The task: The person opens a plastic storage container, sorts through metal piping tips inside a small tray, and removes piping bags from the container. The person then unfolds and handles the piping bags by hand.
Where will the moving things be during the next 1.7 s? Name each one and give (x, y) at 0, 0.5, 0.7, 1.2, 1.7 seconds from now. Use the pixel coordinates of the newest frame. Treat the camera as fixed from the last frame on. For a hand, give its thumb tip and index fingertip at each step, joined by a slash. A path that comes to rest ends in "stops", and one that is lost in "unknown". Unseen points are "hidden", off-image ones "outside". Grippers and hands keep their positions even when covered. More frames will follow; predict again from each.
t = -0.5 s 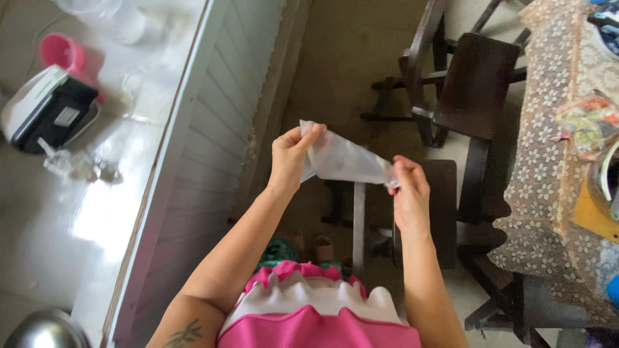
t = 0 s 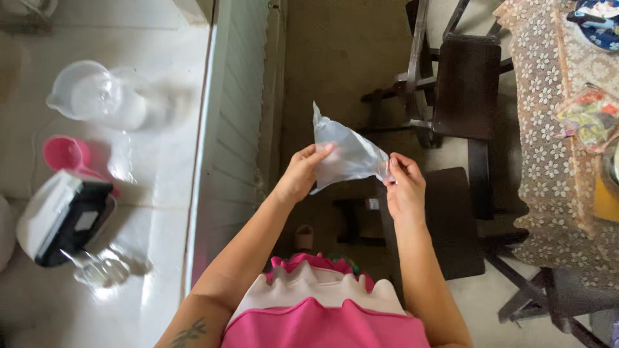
translucent plastic piping bag: (346, 157) (360, 108) (375, 68) outside outside
left hand: (325, 143)/(334, 143) (361, 101)/(362, 104) (375, 68)/(376, 69) (385, 5)/(382, 12) outside
right hand: (394, 162)/(393, 157) (403, 111)/(400, 110) (417, 74)/(407, 82) outside outside

